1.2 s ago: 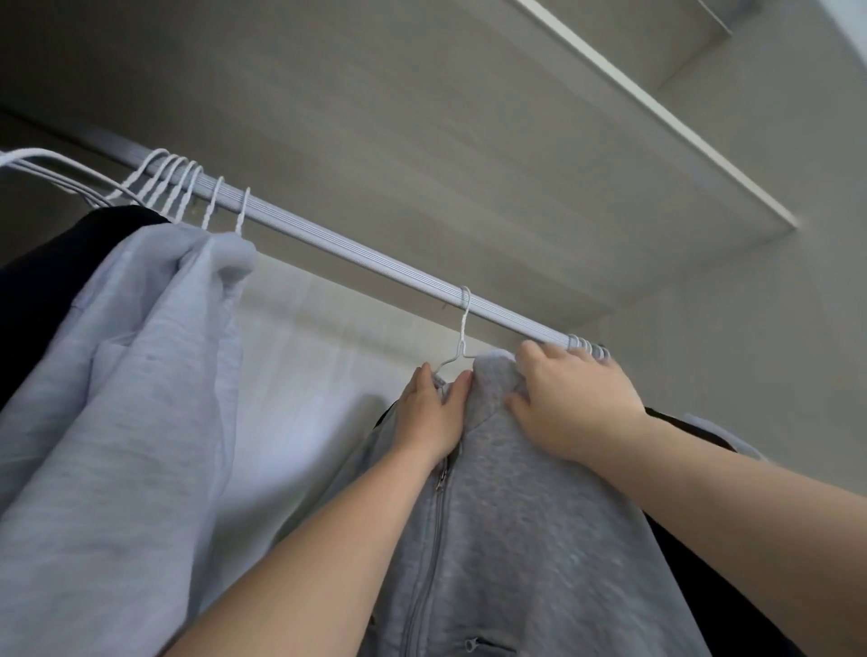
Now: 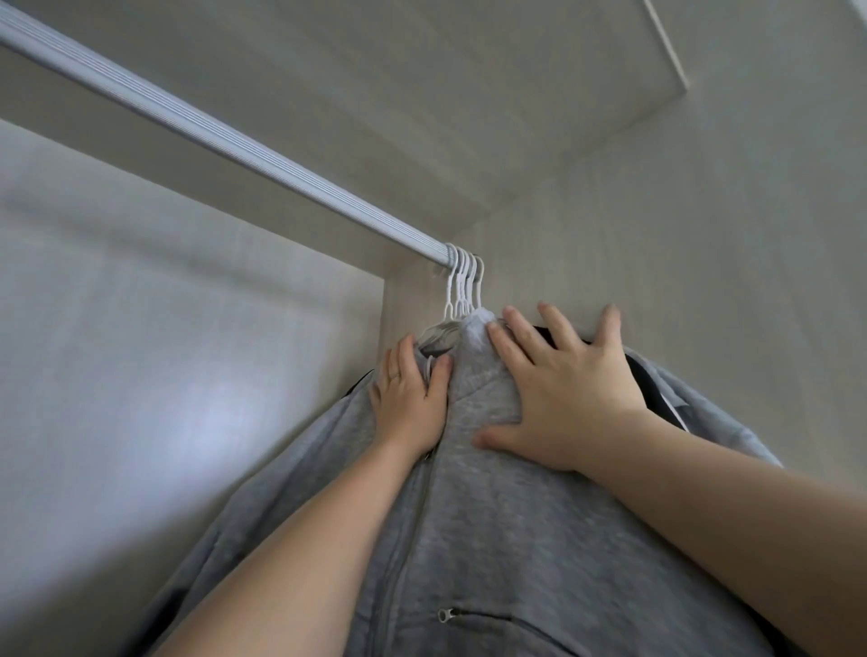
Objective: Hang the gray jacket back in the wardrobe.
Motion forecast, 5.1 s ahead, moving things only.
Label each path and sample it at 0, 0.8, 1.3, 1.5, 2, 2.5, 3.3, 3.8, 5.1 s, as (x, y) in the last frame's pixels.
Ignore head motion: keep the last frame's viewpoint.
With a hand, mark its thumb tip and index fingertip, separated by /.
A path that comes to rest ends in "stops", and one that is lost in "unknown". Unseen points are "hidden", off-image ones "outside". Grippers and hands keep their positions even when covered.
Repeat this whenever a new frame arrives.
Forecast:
gray zip-up jacket on hanger: (488, 515) (630, 558) stops
left hand: (439, 355)/(409, 335) (335, 336)/(308, 277) outside unknown
right hand: (467, 428)/(491, 311) (406, 333)/(420, 232) (59, 200)/(157, 84) outside (72, 66)/outside (249, 85)/(116, 173) outside/(47, 85) outside unknown

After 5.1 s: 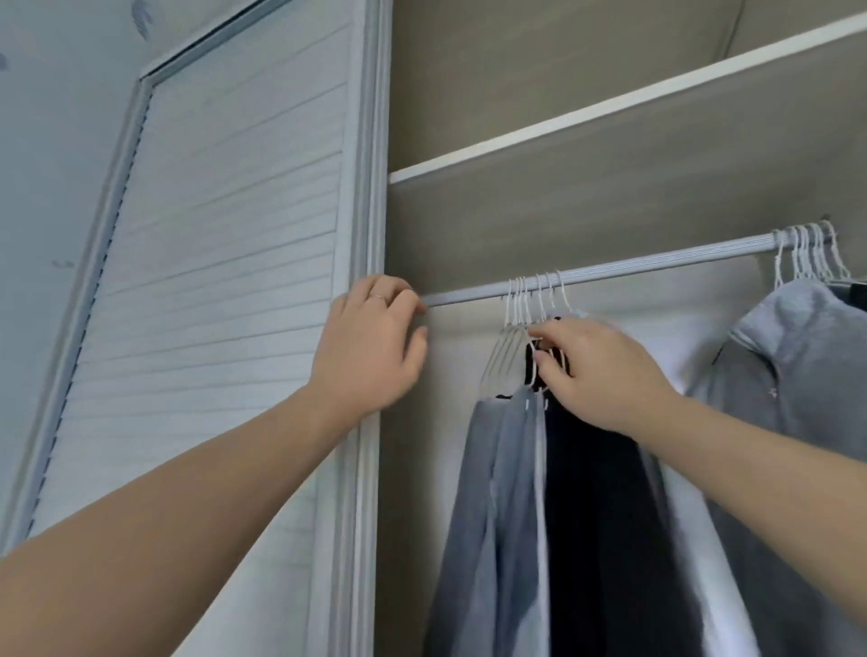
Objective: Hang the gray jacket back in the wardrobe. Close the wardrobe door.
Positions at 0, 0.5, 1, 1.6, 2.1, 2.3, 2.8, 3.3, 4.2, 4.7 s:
bunch of light gray and black tops on hangers: (630, 508) (564, 505) (564, 505) (564, 505) (564, 505) (564, 505) hidden hidden hidden hidden
bunch of trousers on white hangers: (499, 515) (401, 630) (401, 630) (401, 630) hidden hidden hidden hidden hidden hidden
white slatted sliding wardrobe door: (210, 366) (210, 366) (209, 394) (234, 405) (286, 413) (315, 414) (403, 415) (514, 415) (671, 415) (653, 417)
left hand: (419, 330)/(414, 312) (265, 473)/(269, 418) (280, 509)/(268, 438) (330, 516)/(315, 441) (425, 545)/(407, 456) (481, 556)/(454, 459) (648, 583)/(614, 474) outside/(832, 487) outside outside
right hand: (539, 350)/(529, 333) (317, 485)/(318, 418) (301, 529)/(322, 422) (356, 533)/(370, 421) (479, 543)/(479, 419) (541, 546)/(535, 418) (745, 556)/(722, 410) outside outside outside

